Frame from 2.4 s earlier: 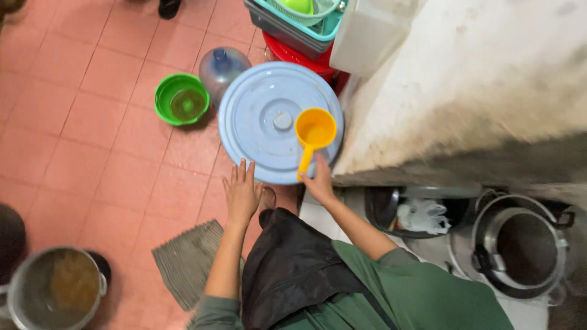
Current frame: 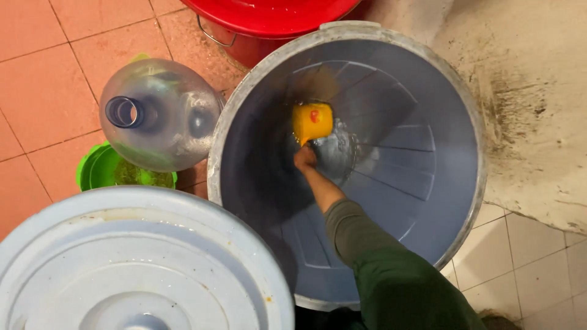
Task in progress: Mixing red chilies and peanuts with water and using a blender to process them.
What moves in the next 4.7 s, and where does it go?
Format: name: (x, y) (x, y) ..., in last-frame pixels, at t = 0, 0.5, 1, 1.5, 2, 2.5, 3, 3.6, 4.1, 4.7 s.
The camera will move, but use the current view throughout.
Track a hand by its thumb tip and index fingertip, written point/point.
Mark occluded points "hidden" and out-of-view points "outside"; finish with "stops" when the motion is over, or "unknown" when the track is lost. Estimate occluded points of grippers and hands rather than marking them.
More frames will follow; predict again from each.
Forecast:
orange plastic water dipper: (312, 122) (271, 161) (353, 137) (472, 115) (459, 110) outside hidden hidden hidden hidden
large pale blue bucket lid: hidden hidden (200, 257) (340, 155) (377, 172) (521, 234) hidden hidden hidden hidden
right hand: (300, 152)/(302, 151) (287, 183)/(290, 181) (368, 182)/(376, 178) (429, 178)/(435, 179) (415, 167)/(423, 154) (578, 308)/outside outside outside outside outside

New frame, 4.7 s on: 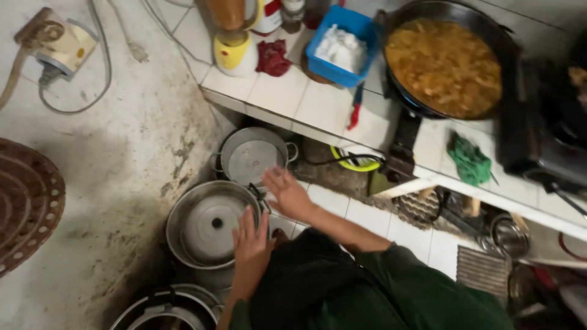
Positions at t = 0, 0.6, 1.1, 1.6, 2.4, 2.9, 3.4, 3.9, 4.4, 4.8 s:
left hand: (276, 237)/(265, 208) (257, 167)/(237, 146) (250, 152)/(230, 134) (248, 161)/(228, 143) (251, 154)/(235, 129) (254, 158)/(236, 134) (255, 168)/(236, 148) (255, 165)/(236, 145) (255, 159)/(237, 142) (255, 157)/(238, 139)
right hand: (271, 201)/(265, 175) (228, 62)/(257, 44) (225, 57)/(255, 37) (228, 67)/(257, 43) (234, 151)/(226, 131) (230, 144)/(222, 116) (231, 125)/(223, 98) outside outside outside

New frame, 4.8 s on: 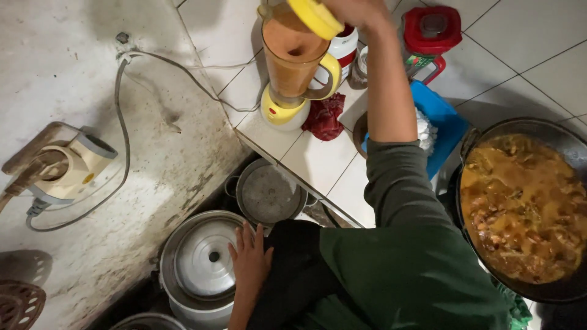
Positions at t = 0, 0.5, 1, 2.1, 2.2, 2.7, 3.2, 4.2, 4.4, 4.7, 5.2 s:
yellow blender lid: (315, 16) (289, 30) (298, 31) stops
left hand: (271, 250)/(258, 224) (272, 252)/(258, 227) (271, 255)/(257, 229) (267, 254)/(253, 228) (267, 254)/(252, 229) (266, 254)/(251, 231) (266, 254)/(251, 231) (267, 253)/(252, 229) (267, 253)/(252, 228) (266, 251)/(251, 225) (223, 153)/(211, 123)
right hand: outside/(327, 3) (282, 38)/(297, 10) (279, 78)/(285, 56) (271, 110)/(308, 90) (271, 110)/(308, 90) (272, 111)/(307, 89) (272, 111)/(307, 88) (272, 111)/(306, 87) (273, 112)/(307, 88) (273, 112)/(308, 89) (272, 113)/(303, 87)

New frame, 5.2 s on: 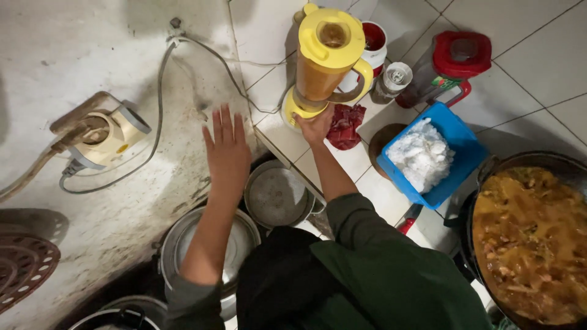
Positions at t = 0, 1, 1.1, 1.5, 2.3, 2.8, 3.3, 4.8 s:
left hand: (243, 144)/(236, 114) (292, 222)/(295, 207) (291, 220)/(293, 205) (293, 225)/(292, 209) stops

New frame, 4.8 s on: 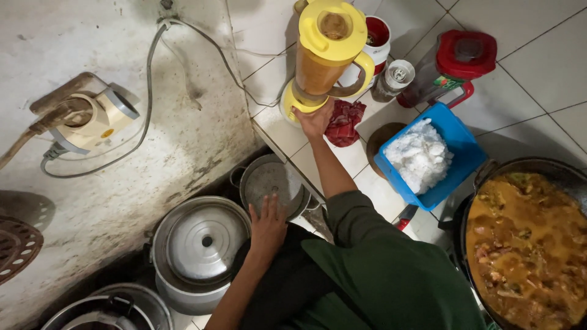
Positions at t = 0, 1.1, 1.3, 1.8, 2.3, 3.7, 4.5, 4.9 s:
left hand: (284, 224)/(282, 207) (284, 224)/(282, 208) (282, 222)/(282, 207) (287, 221)/(283, 200) (283, 217)/(277, 191) stops
right hand: (293, 108)/(330, 90) (292, 108)/(328, 91) (293, 108)/(330, 91) (293, 108)/(328, 92) (294, 108)/(330, 92) (294, 107)/(331, 91) (292, 116)/(333, 102) (294, 114)/(334, 101)

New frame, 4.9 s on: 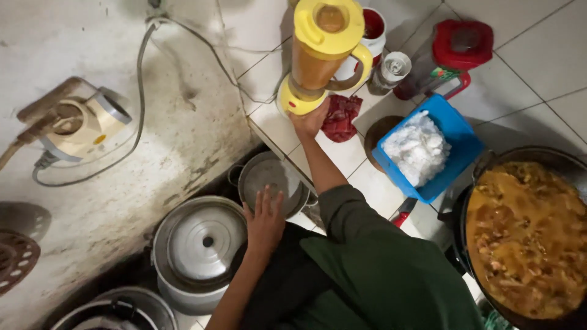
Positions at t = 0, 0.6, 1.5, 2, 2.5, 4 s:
yellow blender lid: (329, 23) (320, 23) (367, 13) (386, 33) (334, 168) hidden
left hand: (280, 217)/(279, 193) (282, 218)/(279, 194) (285, 218)/(280, 192) (285, 220)/(280, 195) (270, 235)/(259, 214) outside
right hand: (289, 113)/(329, 98) (319, 38)/outside outside (391, 35)/(370, 25) (352, 167)/(341, 161) outside

